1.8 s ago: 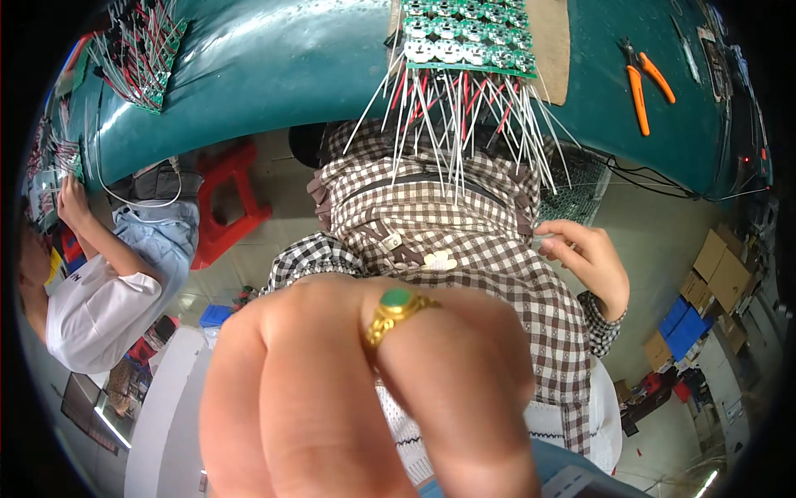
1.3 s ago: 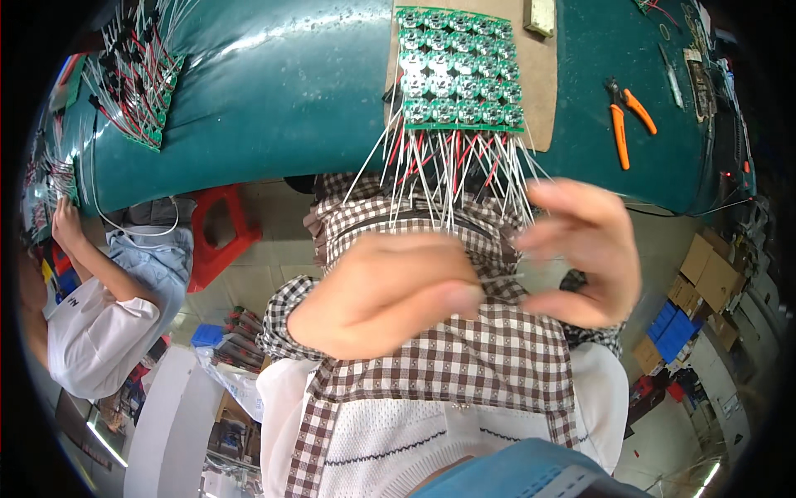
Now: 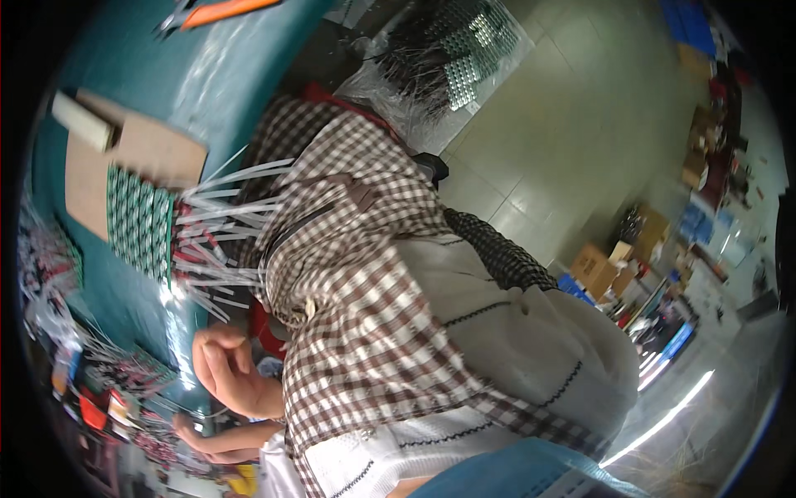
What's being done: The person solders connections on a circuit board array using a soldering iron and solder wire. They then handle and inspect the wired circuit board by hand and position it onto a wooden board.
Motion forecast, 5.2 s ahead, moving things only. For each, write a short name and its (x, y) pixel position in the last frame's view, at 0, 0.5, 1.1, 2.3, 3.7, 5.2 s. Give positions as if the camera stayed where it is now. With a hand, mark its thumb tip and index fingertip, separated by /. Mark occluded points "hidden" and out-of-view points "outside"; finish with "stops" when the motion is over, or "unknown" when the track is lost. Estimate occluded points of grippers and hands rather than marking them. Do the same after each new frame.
green circuit board array with wires: (141, 224) (141, 224) (150, 226) (139, 196) stops
left hand: (200, 344)/(227, 340) (243, 323)/(261, 314) (183, 282)/(167, 281) (227, 336)/(227, 326) (196, 356)/(192, 344) (152, 279)/(148, 263)
right hand: (438, 200)/(430, 205) (454, 179)/(459, 180) (192, 211)/(136, 176) (218, 330)/(197, 334) (141, 148)/(119, 142) (190, 132)/(162, 82)

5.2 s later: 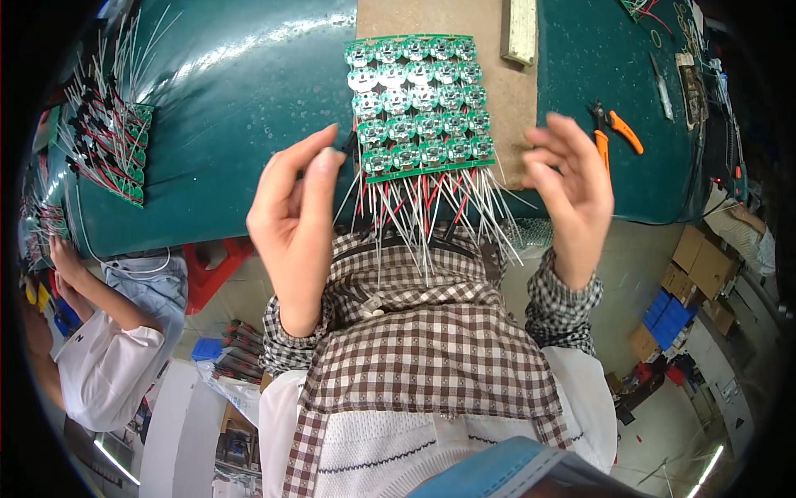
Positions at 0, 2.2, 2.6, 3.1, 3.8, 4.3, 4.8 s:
green circuit board array with wires: (419, 106) (392, 122) (404, 119) (409, 121) (399, 125) (396, 115) (422, 100)
left hand: (326, 158)/(329, 137) (382, 194)/(361, 175) (382, 201)/(361, 177) (383, 207)/(361, 181) (371, 215)/(351, 185) (345, 179)/(334, 175) (376, 177)/(359, 152)

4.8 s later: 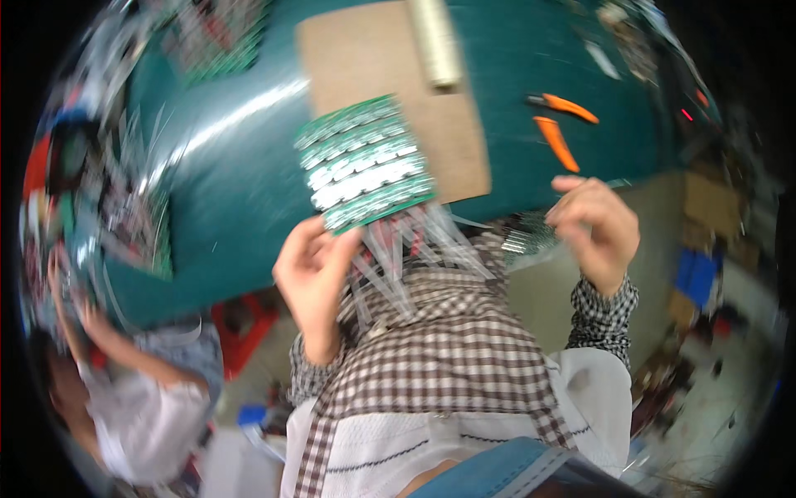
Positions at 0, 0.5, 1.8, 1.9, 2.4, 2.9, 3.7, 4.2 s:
green circuit board array with wires: (364, 162) (344, 167) (337, 195) (338, 195) (343, 198) (349, 205) (353, 204) (351, 218)
left hand: (349, 237)/(331, 221) (349, 248)/(329, 226) (336, 282)/(316, 268) (336, 283)/(317, 269) (338, 286)/(319, 272) (342, 294)/(324, 280) (348, 291)/(332, 279) (345, 310)/(335, 296)
right hand: (562, 222)/(570, 210) (396, 219)/(385, 189) (411, 246)/(424, 178) (412, 244)/(421, 186) (414, 248)/(419, 205) (419, 253)/(422, 211) (422, 255)/(431, 210) (422, 270)/(431, 226)

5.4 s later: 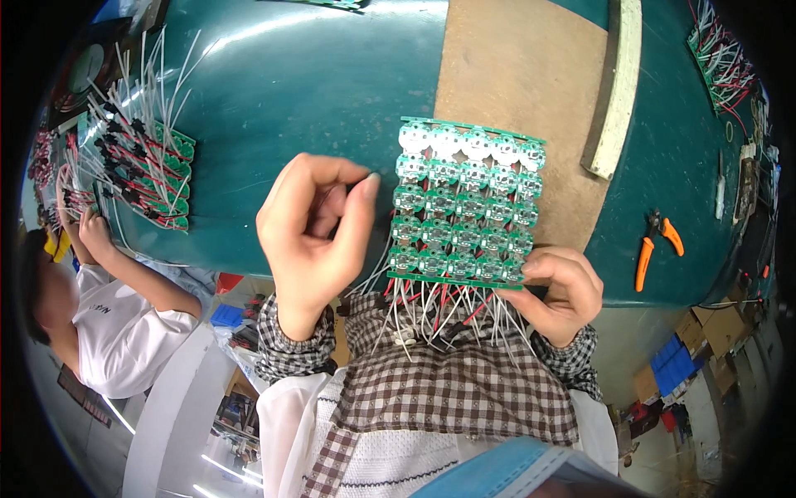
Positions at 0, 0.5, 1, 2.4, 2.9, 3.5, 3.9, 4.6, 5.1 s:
green circuit board array with wires: (465, 205) (475, 199) (485, 189) (494, 181) (487, 179) (487, 180) (489, 177) stops
left hand: (368, 187)/(352, 178) (362, 199)/(377, 182) (395, 206)/(400, 192) (424, 222)/(429, 204) (414, 220)/(422, 205) (415, 225)/(423, 207) (419, 226)/(427, 206) (421, 222)/(432, 204) (416, 222)/(424, 203)
right hand: (503, 291)/(527, 265) (509, 283)/(534, 257) (520, 276)/(543, 248) (534, 261)/(557, 229) (529, 258)/(553, 225) (530, 258)/(555, 225) (535, 254)/(560, 221) (536, 246)/(562, 213) (535, 244)/(560, 210)

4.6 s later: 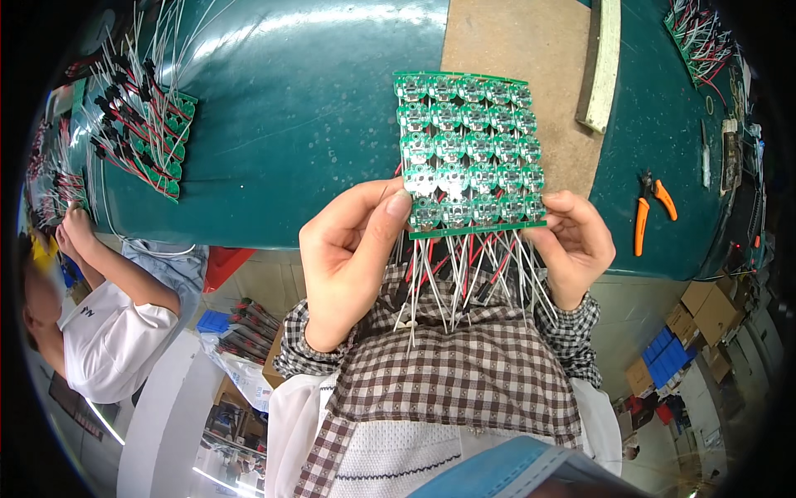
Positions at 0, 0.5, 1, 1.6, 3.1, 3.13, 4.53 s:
green circuit board array with wires: (471, 152) (469, 153) (466, 152) (474, 148) (467, 142) (464, 140) (661, 277)
left hand: (401, 203)/(413, 185) (395, 203)/(404, 184) (390, 203)/(402, 182) (395, 208)/(421, 186) (412, 221)/(408, 178) (415, 223)/(406, 176) (486, 286)/(491, 281)
right hand: (523, 231)/(549, 195) (522, 228)/(547, 192) (518, 225)/(544, 189) (527, 223)/(553, 197) (521, 211)/(548, 183) (520, 210)/(546, 179) (640, 372)/(626, 210)

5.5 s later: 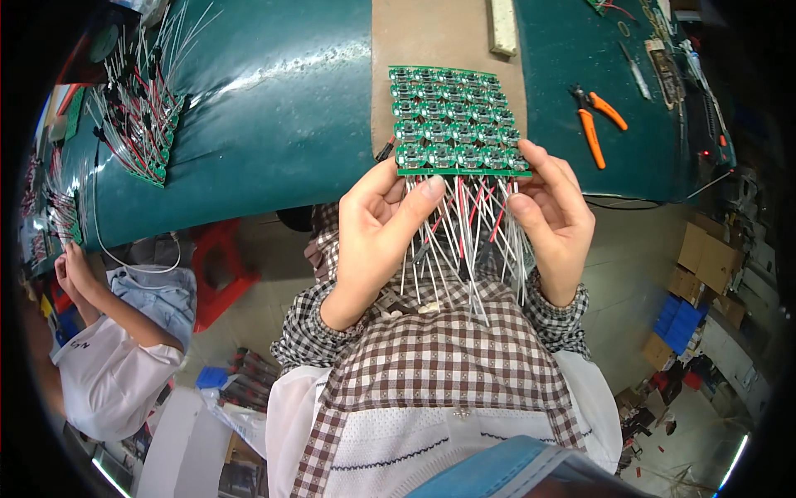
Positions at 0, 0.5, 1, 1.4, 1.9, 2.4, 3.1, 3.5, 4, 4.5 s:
green circuit board array with wires: (456, 121) (443, 129) (444, 129) (444, 129) (442, 130) (443, 131) (444, 133) (447, 135) (446, 138) (446, 142)
left hand: (438, 189)/(436, 152) (418, 199)/(419, 175) (416, 199)/(420, 172) (414, 203)/(415, 174) (416, 203)/(418, 175) (421, 203)/(423, 182) (422, 211)/(422, 182) (418, 214)/(418, 183) (418, 219)/(421, 189) (417, 218)/(417, 189)
right hand: (507, 198)/(527, 142) (494, 220)/(513, 197) (475, 247)/(494, 219) (490, 231)/(513, 203) (462, 243)/(483, 200) (445, 216)/(459, 173) (483, 205)/(501, 164) (496, 202)/(515, 161) (493, 196)/(513, 156) unknown

